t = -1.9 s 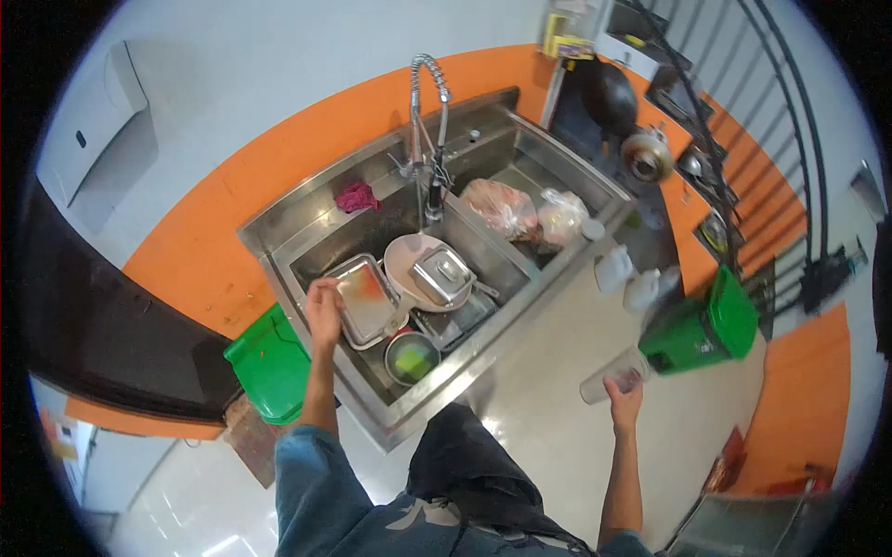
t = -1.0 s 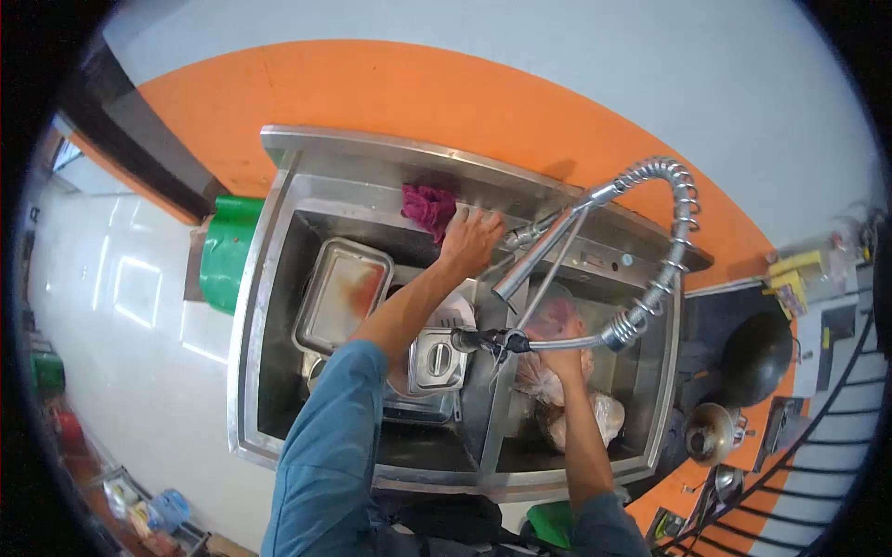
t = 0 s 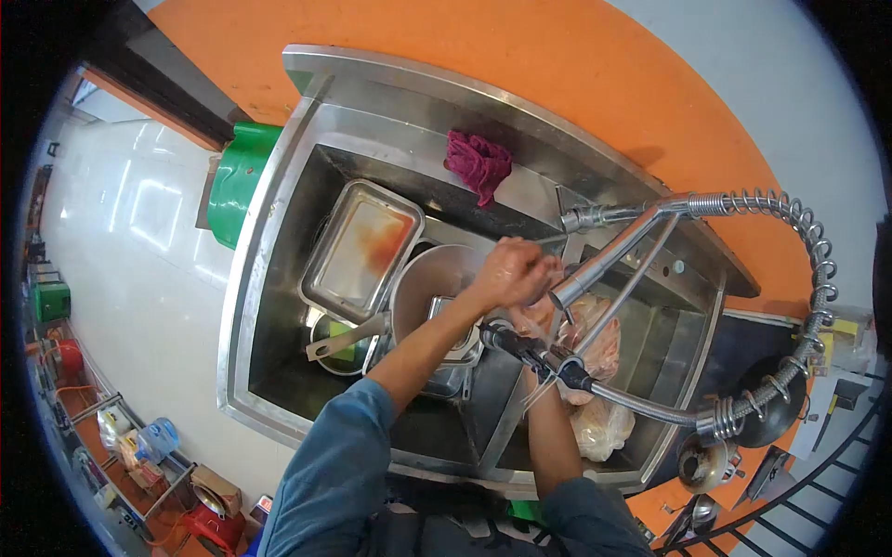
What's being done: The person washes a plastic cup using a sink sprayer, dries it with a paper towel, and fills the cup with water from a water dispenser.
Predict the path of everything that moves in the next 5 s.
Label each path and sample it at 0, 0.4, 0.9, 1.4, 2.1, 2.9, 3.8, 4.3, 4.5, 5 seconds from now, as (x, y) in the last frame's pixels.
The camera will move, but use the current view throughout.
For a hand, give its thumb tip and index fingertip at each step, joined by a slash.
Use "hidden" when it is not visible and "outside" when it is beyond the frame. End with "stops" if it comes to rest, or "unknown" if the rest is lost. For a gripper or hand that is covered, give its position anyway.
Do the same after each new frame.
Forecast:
clear plastic cup: (534, 285) (524, 296) (507, 301) (493, 288) (482, 295) (489, 297) (460, 306) (480, 297) (476, 295) (488, 296)
left hand: (542, 266)/(545, 257) (541, 275)/(529, 272) (500, 282)/(501, 268) (502, 312)/(491, 265) (485, 303)/(493, 303) (488, 324)/(480, 281) (465, 305)/(472, 290) (477, 312)/(482, 272) (488, 312)/(494, 278) (497, 316)/(502, 274)
right hand: (496, 297)/(532, 269) (493, 292)/(514, 273) (514, 271)/(514, 280) (503, 247)/(505, 264) (511, 248)/(506, 266) (499, 264)/(499, 285) (486, 280)/(479, 284) (485, 272)/(478, 283) (508, 249)/(509, 267) (505, 267)/(512, 281)

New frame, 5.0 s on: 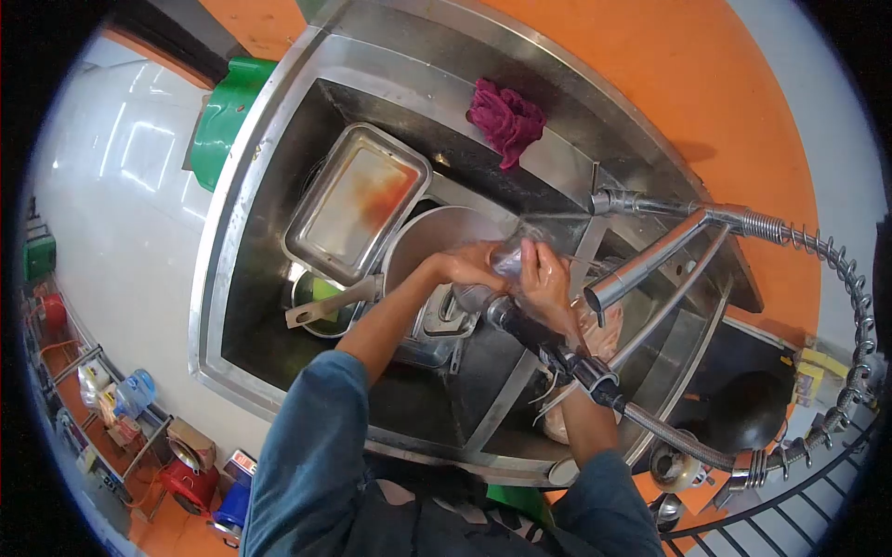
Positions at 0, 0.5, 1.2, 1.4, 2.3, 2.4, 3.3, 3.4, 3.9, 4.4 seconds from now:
clear plastic cup: (498, 272) (486, 287) (502, 278) (512, 266) (374, 300) (397, 300) (497, 271) (476, 289) (376, 364) (351, 386)
left hand: (505, 296)/(514, 247) (499, 304)/(502, 279) (506, 293)/(495, 272) (508, 313)/(495, 256) (390, 319)/(391, 296) (404, 325)/(409, 306) (503, 307)/(485, 280) (484, 327)/(466, 295) (387, 397)/(370, 358) (367, 418)/(343, 374)
right hand: (523, 243)/(527, 260) (506, 248)/(511, 263) (516, 248)/(522, 243) (515, 250)/(541, 233) (353, 251)/(357, 252) (398, 238)/(391, 249) (547, 221)/(531, 212) (554, 226)/(534, 216) (488, 211)/(458, 207) (501, 217)/(485, 228)

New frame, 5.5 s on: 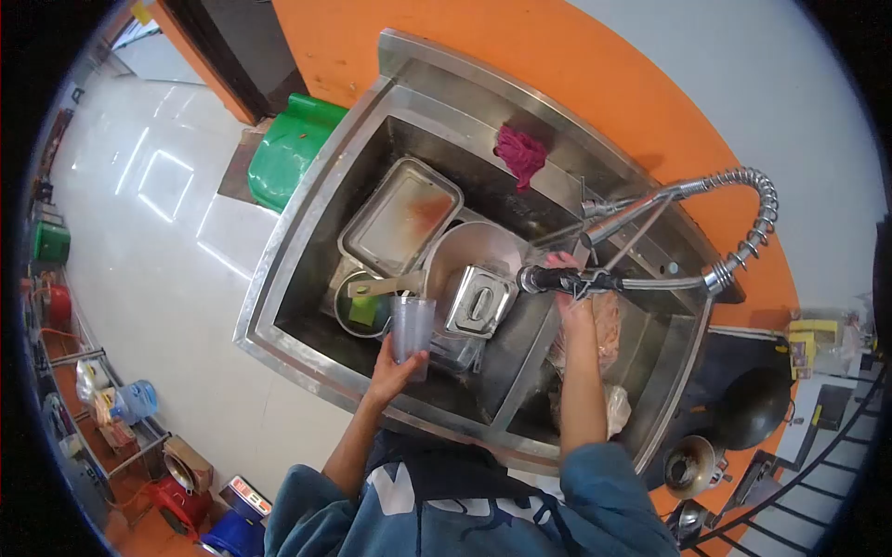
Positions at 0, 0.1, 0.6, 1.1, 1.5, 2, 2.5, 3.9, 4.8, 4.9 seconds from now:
clear plastic cup: (411, 333) (410, 337) (394, 355) (323, 319) (314, 309) (271, 297) (267, 293) (259, 284) (249, 274) (247, 273)
sink sprayer on spring hose: (560, 280) (560, 280) (528, 319) (523, 331) (472, 319) (412, 285) (405, 223) (403, 158) (447, 80) (449, 76)
left hand: (423, 354)/(406, 333) (422, 357)/(404, 335) (405, 376)/(390, 350) (326, 346)/(324, 317) (312, 335)/(313, 303) (269, 320)/(274, 292) (264, 316)/(268, 287) (257, 302)/(261, 279) (249, 289)/(252, 272) (249, 287)/(251, 269)
right hand: (566, 266)/(560, 254) (576, 291)/(581, 273) (548, 307)/(548, 306) (523, 321)/(528, 334) (476, 303)/(503, 306) (415, 260)/(485, 243) (397, 194)/(483, 178) (391, 124)/(487, 134) (449, 58)/(525, 70) (448, 53)/(522, 70)

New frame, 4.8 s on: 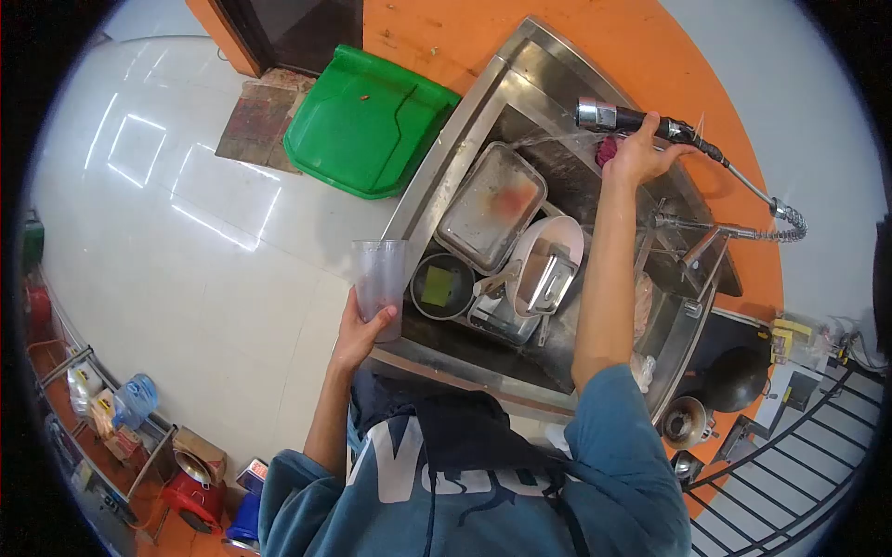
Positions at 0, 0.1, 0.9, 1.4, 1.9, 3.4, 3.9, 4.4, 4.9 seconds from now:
clear plastic cup: (379, 285) (379, 284) (388, 287) (389, 290) (404, 297) (430, 313) (413, 327) (434, 326) (441, 329)
sink sprayer on spring hose: (627, 120) (629, 117) (641, 158) (643, 168) (628, 216) (657, 354) (651, 333) (650, 333) (658, 291)
left hand: (394, 306)/(374, 279) (396, 305)/(375, 277) (405, 310)/(382, 278) (408, 312)/(384, 283) (419, 321)/(395, 287) (441, 342)/(422, 306) (425, 352)/(404, 315) (443, 353)/(424, 314) (451, 358)/(430, 316)
right hand: (654, 116)/(697, 148) (655, 111)/(692, 144) (655, 146)/(693, 168) (653, 156)/(693, 174) (641, 202)/(681, 214) (646, 347)/(677, 341) (640, 325)/(667, 325) (642, 324)/(651, 326) (642, 281)/(662, 282)

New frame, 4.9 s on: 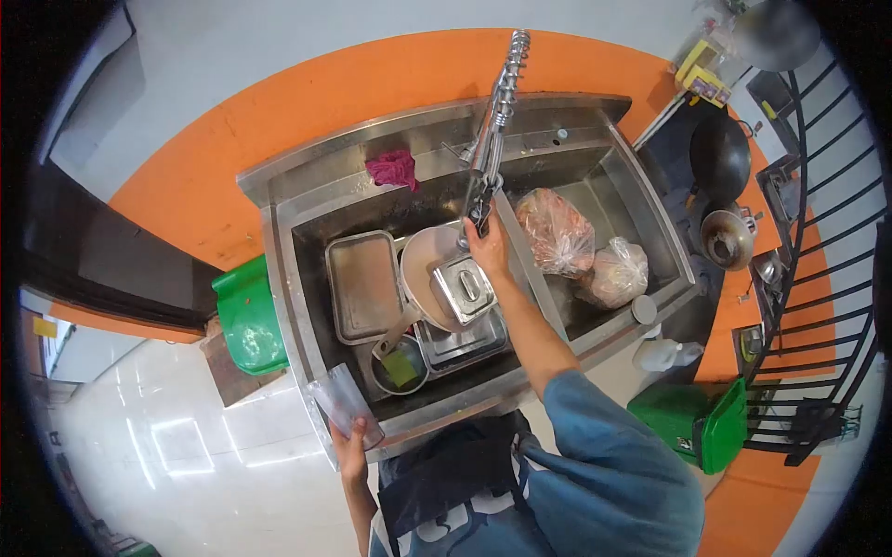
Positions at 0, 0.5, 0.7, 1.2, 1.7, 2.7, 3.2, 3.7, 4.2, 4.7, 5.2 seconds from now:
clear plastic cup: (346, 405) (349, 400) (357, 395) (403, 372) (424, 375) (422, 374) (421, 384) (401, 369) (368, 440) (398, 387) (406, 368)
left hand: (360, 420)/(340, 403) (363, 414)/(344, 401) (372, 408)/(353, 397) (419, 382)/(398, 378) (440, 382)/(421, 382) (440, 380)/(418, 381) (438, 393)/(417, 391) (419, 384)/(395, 370) (392, 451)/(364, 437) (431, 404)/(388, 402) (432, 366)/(408, 348)
right hand: (468, 221)/(490, 198) (500, 204)/(490, 194) (487, 181)/(471, 182) (468, 170)/(462, 178) (448, 166)/(443, 177) (451, 155)/(445, 152) (471, 175)/(466, 174) (489, 286)/(485, 294) (436, 328)/(431, 321) (433, 378)/(421, 368) (471, 321)/(459, 293)

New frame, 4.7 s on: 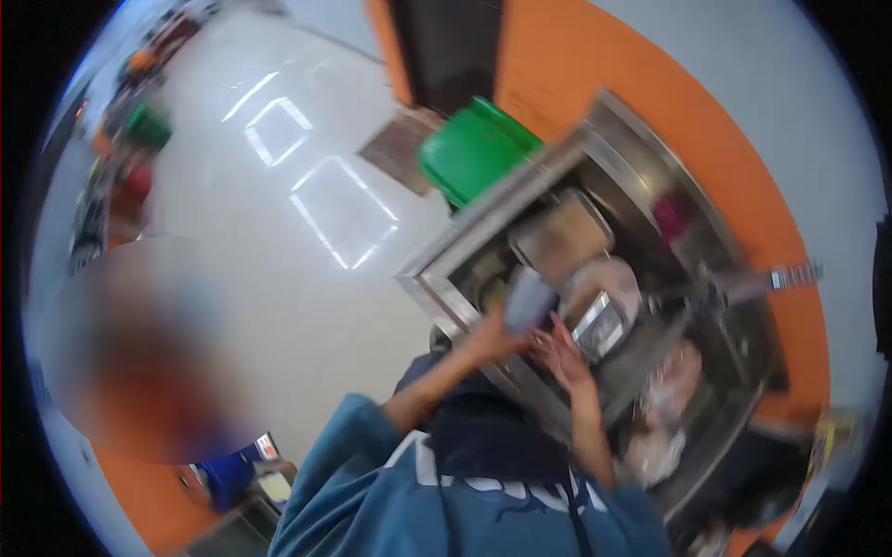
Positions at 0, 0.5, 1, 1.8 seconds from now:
clear plastic cup: (528, 305) (543, 306) (328, 282) (185, 263)
left hand: (529, 340)/(505, 302) (557, 327)/(561, 300) (456, 294)/(469, 266) (189, 257)/(182, 267)
right hand: (555, 332)/(547, 318) (600, 344)/(616, 323) (516, 300)/(551, 269) (193, 209)/(200, 222)

